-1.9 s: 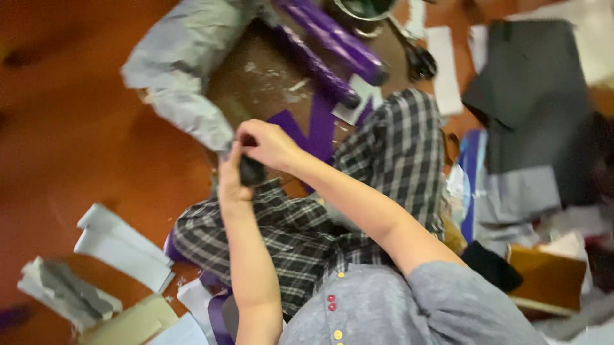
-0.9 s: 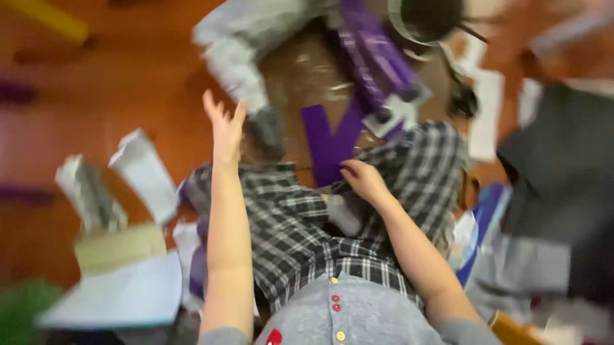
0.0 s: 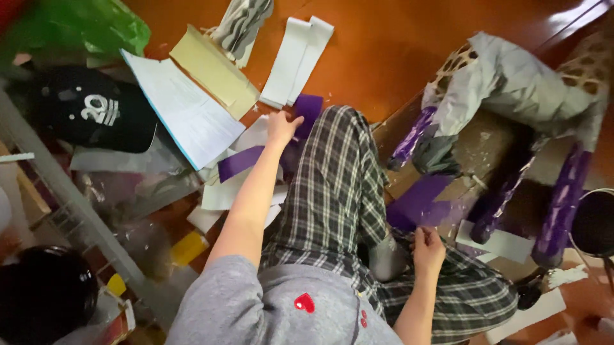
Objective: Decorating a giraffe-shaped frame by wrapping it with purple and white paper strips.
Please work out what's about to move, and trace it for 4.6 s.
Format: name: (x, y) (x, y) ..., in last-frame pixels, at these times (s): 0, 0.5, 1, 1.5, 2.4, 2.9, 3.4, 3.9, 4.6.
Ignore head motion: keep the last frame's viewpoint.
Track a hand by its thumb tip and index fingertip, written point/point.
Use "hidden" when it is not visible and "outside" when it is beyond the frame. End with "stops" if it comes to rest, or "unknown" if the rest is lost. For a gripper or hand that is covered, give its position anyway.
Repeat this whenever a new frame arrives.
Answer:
purple paper strip with white back: (288, 134) (340, 198) (505, 340) outside (597, 331) (530, 288) (561, 307) (535, 264) (519, 213)
white serrated paper strip: hidden hidden (405, 287) outside (470, 320) (463, 294) (465, 321) stops
left hand: (304, 118)/(289, 116) (373, 185)/(371, 180) (411, 295)/(437, 275) (390, 264)/(403, 268) (413, 246)/(418, 241) (430, 232)/(427, 228) (415, 218)/(421, 214) (396, 192)/(395, 186) (412, 128)/(428, 141)
right hand: (420, 231)/(418, 229) (382, 245)/(373, 210) outside outside outside (568, 208)/(567, 209) (606, 252)/(601, 238) (447, 215)/(461, 199) (421, 159)/(423, 138)

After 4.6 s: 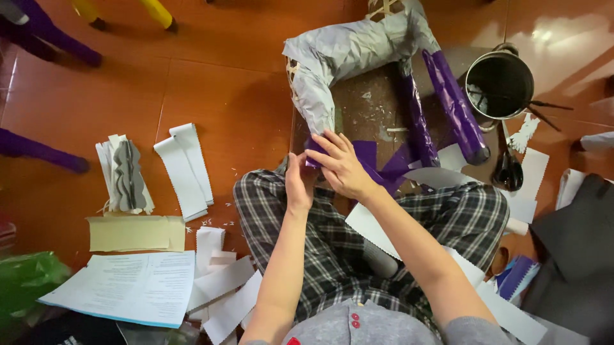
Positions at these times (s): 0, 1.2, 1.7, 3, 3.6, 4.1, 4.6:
purple paper strip with white back: (393, 172) (390, 153) (388, 159) (382, 147) (386, 158) (318, 157) (313, 162)
left hand: (293, 154)/(313, 151) (307, 155)/(305, 158) (314, 156)/(315, 143) (347, 149)/(332, 137) (305, 135)/(339, 143) (307, 172)/(289, 155) (318, 175)/(313, 170)
right hand: (323, 167)/(307, 153) (335, 139)/(331, 157) (335, 147)/(332, 170) (365, 151)/(354, 158) (306, 150)/(334, 127) (314, 157)/(321, 141) (310, 157)/(320, 148)

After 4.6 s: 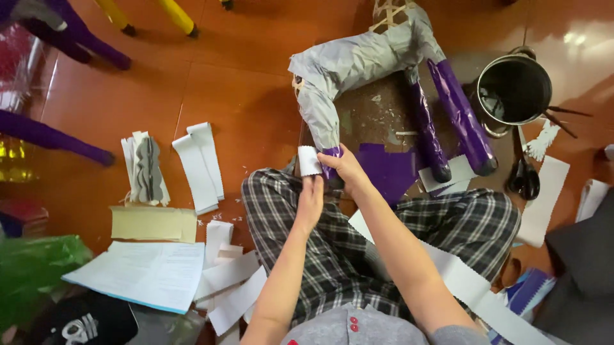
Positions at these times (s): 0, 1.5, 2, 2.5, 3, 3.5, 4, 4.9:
paper-covered bamboo giraffe frame: (357, 59) (356, 57) (373, 71) (370, 71) (365, 71) (363, 74) stops
purple paper strip with white back: (317, 161) (331, 152) (304, 159) (392, 119) (358, 146) (327, 160) (324, 157) (355, 124)
left hand: (321, 174)/(317, 170) (351, 164)/(335, 144) (288, 155)/(255, 146) (340, 136)/(317, 113) (340, 159)/(333, 151) (342, 159)/(325, 136) (320, 150)/(282, 132) (341, 139)/(329, 131)
right hand: (314, 156)/(324, 148) (312, 145)/(321, 144) (319, 147)/(320, 140) (350, 141)/(347, 142) (357, 152)/(364, 169) (317, 132)/(317, 145) (312, 132)/(318, 144) (346, 127)/(349, 138)

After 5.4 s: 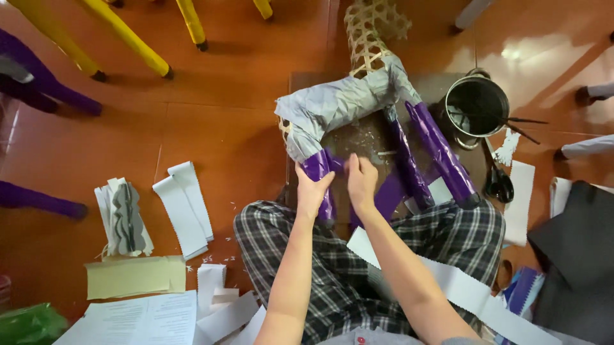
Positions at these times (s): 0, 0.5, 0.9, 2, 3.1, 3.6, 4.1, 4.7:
paper-covered bamboo giraffe frame: (338, 101) (339, 103) (338, 101) (343, 102) (347, 105) (342, 106) (341, 106) (352, 86)
purple paper strip with white back: (321, 168) (322, 169) (320, 177) (322, 172) (328, 170) (325, 173) (325, 171) (343, 150)
left hand: (335, 171)/(298, 157) (335, 170)/(300, 159) (338, 174)/(307, 156) (281, 145)/(268, 133) (294, 140)/(281, 119) (291, 142)/(280, 123) (289, 142)/(273, 123) (324, 172)/(320, 156)
right hand: (354, 155)/(346, 169) (351, 150)/(346, 146) (297, 155)/(309, 163) (311, 178)/(320, 167) (318, 178)/(322, 169) (313, 177)/(319, 173) (314, 180)/(318, 171) (331, 168)/(330, 162)

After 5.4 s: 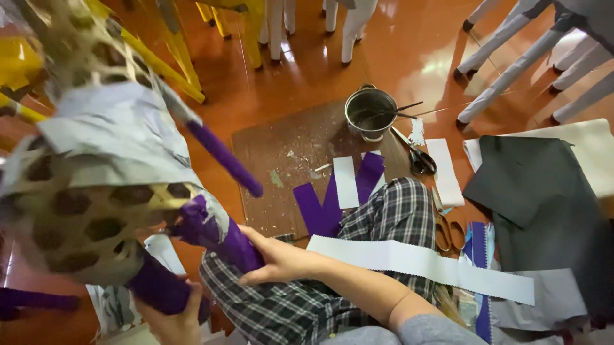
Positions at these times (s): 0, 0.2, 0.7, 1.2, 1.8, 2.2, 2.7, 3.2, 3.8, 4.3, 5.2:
paper-covered bamboo giraffe frame: (110, 153) (131, 177) (124, 177) (143, 176) stops
purple paper strip with white back: (230, 249) (227, 251) (202, 228) (196, 217) (199, 217) (194, 216) stops
white serrated paper strip: (417, 262) (417, 262) (417, 262) (417, 262) (417, 262) (416, 262) (391, 264) (359, 249) (361, 239) (373, 241) (360, 239)
left hand: (196, 282)/(138, 283) (205, 299)/(144, 301) (180, 279)/(133, 270) (166, 256)/(142, 255) (138, 277)/(138, 260) (233, 274)/(246, 248) (320, 248)/(317, 241) (294, 230)/(293, 237) (287, 228)/(286, 231) (383, 267)/(383, 228) (368, 249)/(370, 243)
right hand: (241, 284)/(228, 228) (242, 286)/(225, 240) (219, 260)/(212, 226) (204, 247)/(209, 214) (245, 224)/(236, 213) (359, 266)/(351, 239) (350, 246)/(346, 237) (386, 258)/(381, 243) (427, 241)/(425, 245) (380, 254)/(379, 255) (363, 245)/(374, 253)

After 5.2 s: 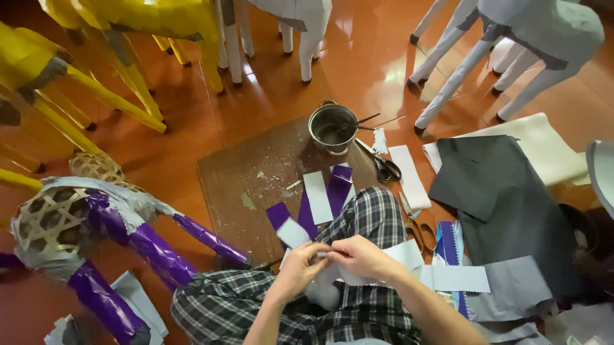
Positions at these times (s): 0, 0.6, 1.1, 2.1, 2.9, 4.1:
white serrated paper strip: (326, 251) (326, 250) (252, 238) (263, 207) stops
thin dark glue sticks: (365, 124) (365, 124) (365, 124) (363, 123) (354, 127) (332, 144)
left hand: (332, 260)/(334, 254) (289, 244)/(293, 238) (248, 241)/(244, 222) (272, 237)/(261, 231) (268, 237)/(262, 230) (271, 240)/(261, 236)
right hand: (329, 256)/(340, 262) (327, 220)/(330, 232) (266, 235)/(259, 219) (356, 133)/(353, 123) (359, 128)/(358, 128) (337, 167)/(335, 164)

